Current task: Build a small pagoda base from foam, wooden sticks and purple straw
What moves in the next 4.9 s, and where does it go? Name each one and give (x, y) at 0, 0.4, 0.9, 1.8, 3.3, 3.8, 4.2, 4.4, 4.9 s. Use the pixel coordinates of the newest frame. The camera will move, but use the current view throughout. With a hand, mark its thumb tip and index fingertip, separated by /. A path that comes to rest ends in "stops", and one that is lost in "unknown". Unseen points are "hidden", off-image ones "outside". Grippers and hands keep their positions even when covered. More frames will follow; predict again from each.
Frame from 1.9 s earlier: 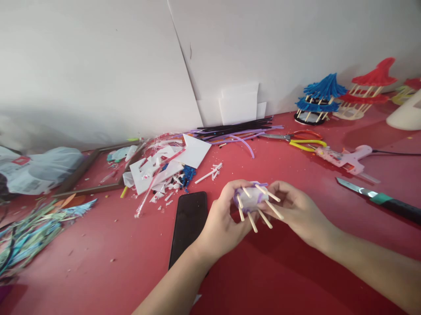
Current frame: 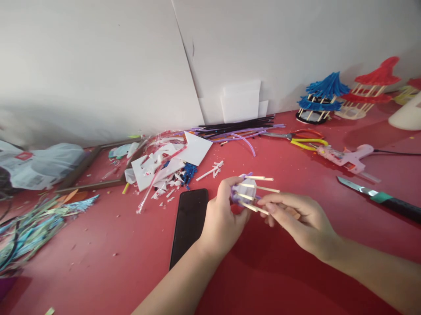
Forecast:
left hand: (249, 205)/(242, 183) (259, 215)/(247, 192) (258, 206)/(240, 187) (259, 206)/(244, 176) (259, 210)/(245, 177) (262, 208)/(253, 187) (257, 208)/(248, 181) (259, 212)/(249, 179) (258, 214)/(249, 183)
right hand: (269, 208)/(259, 205) (278, 213)/(273, 207) (265, 203)/(263, 201) (272, 205)/(267, 205) (273, 204)/(266, 203) (280, 205)/(263, 209) (267, 202)/(266, 204) (263, 200)/(265, 200) (265, 203)/(262, 203)

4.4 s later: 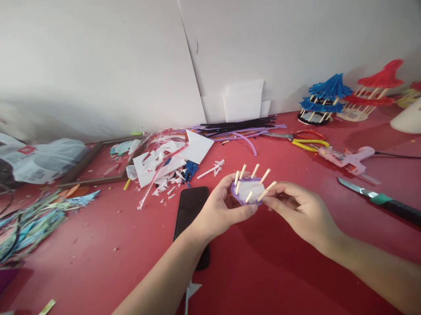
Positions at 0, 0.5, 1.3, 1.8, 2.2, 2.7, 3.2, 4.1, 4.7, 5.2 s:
white foam base with wooden sticks and purple trim: (249, 190) (246, 193) (244, 196) (247, 198) (251, 199) (251, 195) (253, 195) (258, 201) (259, 206) (260, 209)
left hand: (260, 210)/(250, 178) (258, 212)/(249, 182) (257, 214)/(242, 185) (258, 217)/(250, 186) (260, 220)/(253, 187) (260, 211)/(251, 179) (262, 211)/(253, 177) (266, 223)/(260, 187) (265, 226)/(261, 189) (268, 231)/(266, 194)
right hand: (263, 198)/(265, 199) (265, 202)/(262, 202) (263, 203)/(255, 205) (264, 206)/(257, 208) (269, 207)/(262, 210) (276, 204)/(266, 206) (277, 199)/(272, 194) (279, 191)/(277, 197) (276, 196)/(271, 196) (278, 207)/(269, 206)

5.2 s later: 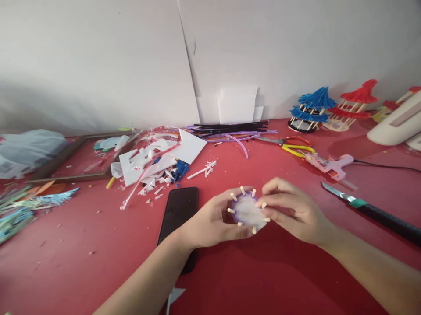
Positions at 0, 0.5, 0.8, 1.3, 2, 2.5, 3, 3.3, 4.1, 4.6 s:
white foam base with wooden sticks and purple trim: (249, 212) (247, 208) (247, 208) (247, 207) (243, 209) (237, 194) (237, 189) (237, 193) (221, 183) (230, 187)
pink hot glue gun: (330, 165) (330, 165) (330, 165) (330, 165) (330, 165) (330, 165) (330, 165) (330, 165) (325, 172) (322, 217)
left hand: (255, 234)/(256, 196) (255, 231)/(251, 195) (253, 229)/(251, 192) (255, 230)/(253, 196) (252, 231)/(248, 196) (253, 214)/(237, 181) (247, 206)/(233, 182) (249, 214)/(236, 182) (235, 192)/(218, 177) (243, 202)/(225, 179)
right hand: (266, 209)/(257, 208) (262, 207)/(261, 209) (260, 206)/(260, 203) (267, 205)/(260, 205) (259, 201)/(256, 205) (257, 202)/(257, 196) (255, 202)/(248, 202) (253, 208)/(247, 208) (337, 167)/(321, 160) (319, 216)/(305, 203)

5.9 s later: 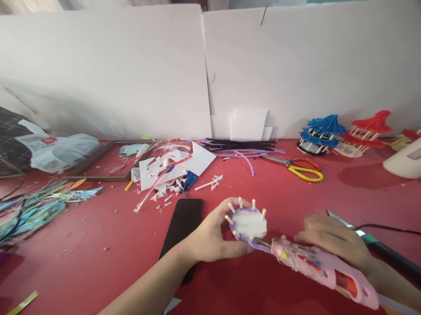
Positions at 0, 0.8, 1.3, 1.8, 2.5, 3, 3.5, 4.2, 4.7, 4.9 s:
white foam base with wooden sticks and purple trim: (249, 224) (246, 219) (245, 216) (246, 217) (248, 220) (243, 208) (249, 218) (252, 222) stops
pink hot glue gun: (322, 267) (321, 267) (320, 261) (324, 257) (325, 245) (291, 217) (291, 211) stops
left hand: (254, 251)/(249, 212) (252, 243)/(245, 208) (252, 242)/(243, 204) (252, 241)/(244, 205) (251, 243)/(247, 208) (251, 230)/(241, 199) (258, 240)/(247, 206) (260, 244)/(253, 211) (259, 246)/(256, 212) (260, 251)/(256, 212)
right hand: (314, 258)/(300, 244) (321, 259)/(303, 240) (317, 247)/(308, 246) (317, 239)/(316, 247) (320, 231)/(319, 236) (306, 218)/(293, 206) (275, 238)/(273, 238) (278, 236)/(276, 241) (276, 236)/(272, 239) (275, 235)/(277, 240)

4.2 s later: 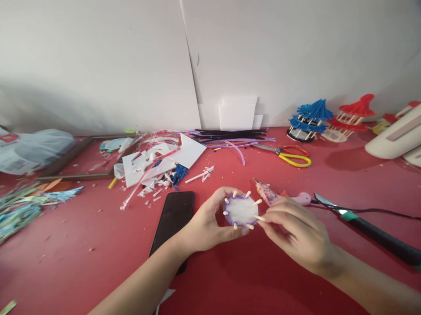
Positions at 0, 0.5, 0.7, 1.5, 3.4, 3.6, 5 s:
white foam base with wooden sticks and purple trim: (241, 211) (242, 212) (241, 213) (242, 210) (234, 203) (233, 202) (220, 190)
pink hot glue gun: (280, 198) (280, 198) (280, 198) (280, 198) (320, 178) stops
left hand: (250, 231)/(243, 200) (248, 233)/(246, 200) (249, 238)/(246, 201) (250, 232)/(245, 195) (243, 220)/(234, 187) (242, 218)/(233, 189) (230, 203)/(216, 178)
right hand: (268, 222)/(265, 227) (266, 222)/(262, 225) (265, 222)/(266, 226) (262, 222)/(259, 228) (337, 176)/(313, 171) unknown

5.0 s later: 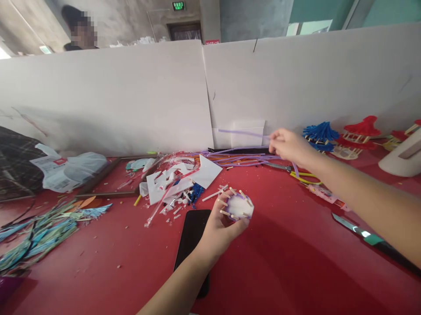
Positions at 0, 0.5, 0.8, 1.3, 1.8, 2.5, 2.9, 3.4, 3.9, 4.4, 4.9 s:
white foam base with wooden sticks and purple trim: (239, 207) (230, 199) (232, 200) (237, 203) (237, 203) (240, 205) (242, 207) (244, 205) (243, 203) (242, 203) (233, 196)
long purple straw strand: hidden (283, 212) (306, 215) (315, 245) (317, 245) (258, 216) (315, 233) (314, 234) (315, 236) (315, 236) (305, 227)
left hand: (250, 220)/(234, 195) (241, 207)/(225, 188) (243, 209)/(226, 190) (247, 215)/(232, 192) (248, 215)/(233, 193) (248, 216)/(235, 190) (253, 220)/(238, 189) (250, 216)/(245, 207) (253, 217)/(246, 208) (252, 216)/(246, 209) (241, 207)/(236, 201)

